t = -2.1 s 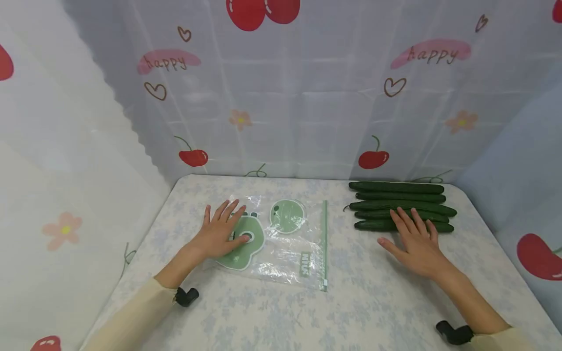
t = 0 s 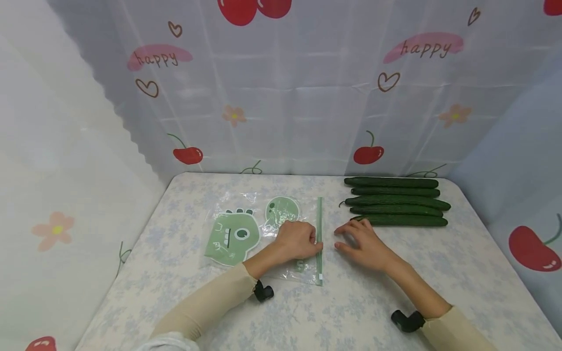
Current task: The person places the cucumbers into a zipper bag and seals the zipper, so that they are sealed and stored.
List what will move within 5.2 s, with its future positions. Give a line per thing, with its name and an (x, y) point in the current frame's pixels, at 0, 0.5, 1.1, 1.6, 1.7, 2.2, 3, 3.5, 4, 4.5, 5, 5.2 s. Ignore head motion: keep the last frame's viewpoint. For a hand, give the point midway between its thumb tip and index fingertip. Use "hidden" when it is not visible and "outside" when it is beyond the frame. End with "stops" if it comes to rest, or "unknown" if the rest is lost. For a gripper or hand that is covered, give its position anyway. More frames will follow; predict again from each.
clear zipper bag with green dinosaur print: (265, 237) (265, 237) (264, 236) (263, 235) (264, 234) (263, 232) (263, 231) (262, 231) (261, 231) (258, 230) stops
left hand: (318, 245) (315, 244) (309, 242) (312, 232) (311, 233) (306, 227) (302, 222) (302, 222) (303, 222) (298, 220) stops
right hand: (337, 240) (325, 239) (321, 244) (321, 244) (321, 245) (321, 244) (321, 241) (349, 231) (396, 225) (435, 220) (438, 223) (440, 225)

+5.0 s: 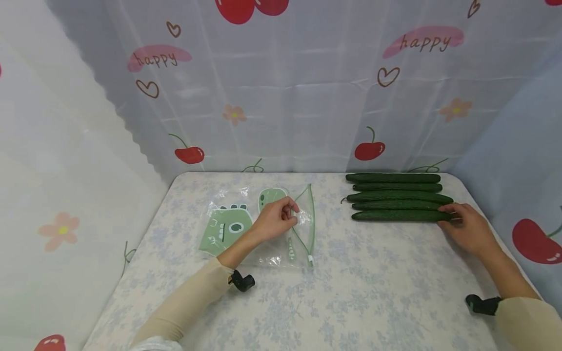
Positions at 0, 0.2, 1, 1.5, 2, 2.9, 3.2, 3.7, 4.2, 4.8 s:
clear zipper bag with green dinosaur print: (259, 227) (259, 227) (258, 227) (259, 226) (260, 223) (262, 218) (264, 216) (263, 215) (260, 217) (258, 223)
green cucumber: (401, 215) (401, 216) (398, 215) (365, 214) (331, 222) (296, 222) (292, 222) (283, 226) (279, 233) (271, 242)
left hand: (298, 215) (298, 216) (298, 215) (299, 214) (300, 211) (301, 205) (304, 203) (304, 202) (304, 203) (302, 214)
right hand: (441, 217) (442, 220) (449, 214) (412, 215) (377, 218) (331, 219) (326, 219) (316, 221) (310, 228) (314, 236)

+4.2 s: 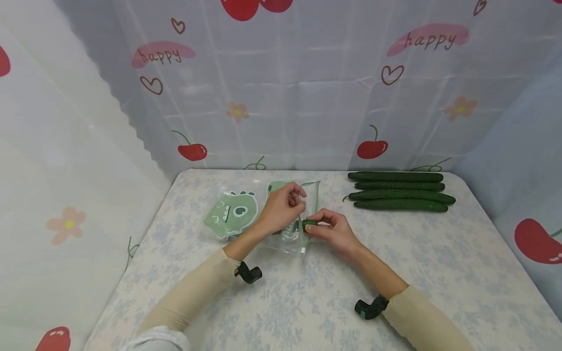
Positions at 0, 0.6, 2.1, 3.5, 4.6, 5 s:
green cucumber: (281, 230) (273, 239) (267, 243) stops
green cucumber: (400, 205) (400, 205) (400, 205) (399, 204) (392, 203) (383, 210)
left hand: (306, 200) (304, 212) stops
right hand: (311, 226) (315, 233) (316, 235) (434, 206) (433, 209) (432, 218)

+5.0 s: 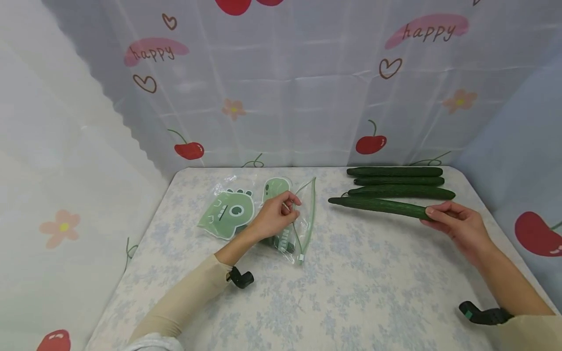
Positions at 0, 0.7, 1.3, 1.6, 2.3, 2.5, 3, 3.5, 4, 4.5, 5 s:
green cucumber: (383, 206) (342, 218) (303, 222) (293, 224) (273, 226) (272, 228) (272, 230) stops
right hand: (432, 213) (385, 222) (345, 223) (332, 222) (307, 224) (308, 228) (306, 231) (304, 232) (346, 216) (399, 199) (444, 192)

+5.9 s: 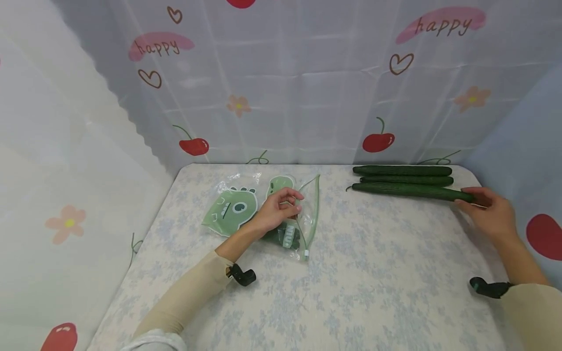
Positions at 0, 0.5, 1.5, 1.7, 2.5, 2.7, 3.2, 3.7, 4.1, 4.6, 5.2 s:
green cucumber: (412, 190) (412, 200) (392, 209) (379, 214) (327, 218) (316, 217) (302, 216) (284, 213) (270, 210) (263, 210) (256, 208)
right hand: (459, 195) (465, 214) (458, 221) (442, 221) (378, 218) (367, 218) (346, 217) (328, 215) (316, 212) (313, 216) (309, 217)

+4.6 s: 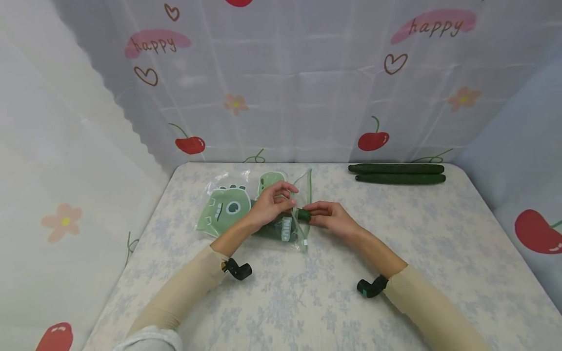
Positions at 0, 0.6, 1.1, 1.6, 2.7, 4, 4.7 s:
green cucumber: (400, 178) (400, 178) (400, 178) (400, 178) (400, 179) (407, 188) (396, 192)
right hand: (309, 213) (305, 214) (310, 213) (348, 202) (442, 175) (455, 189) (447, 197)

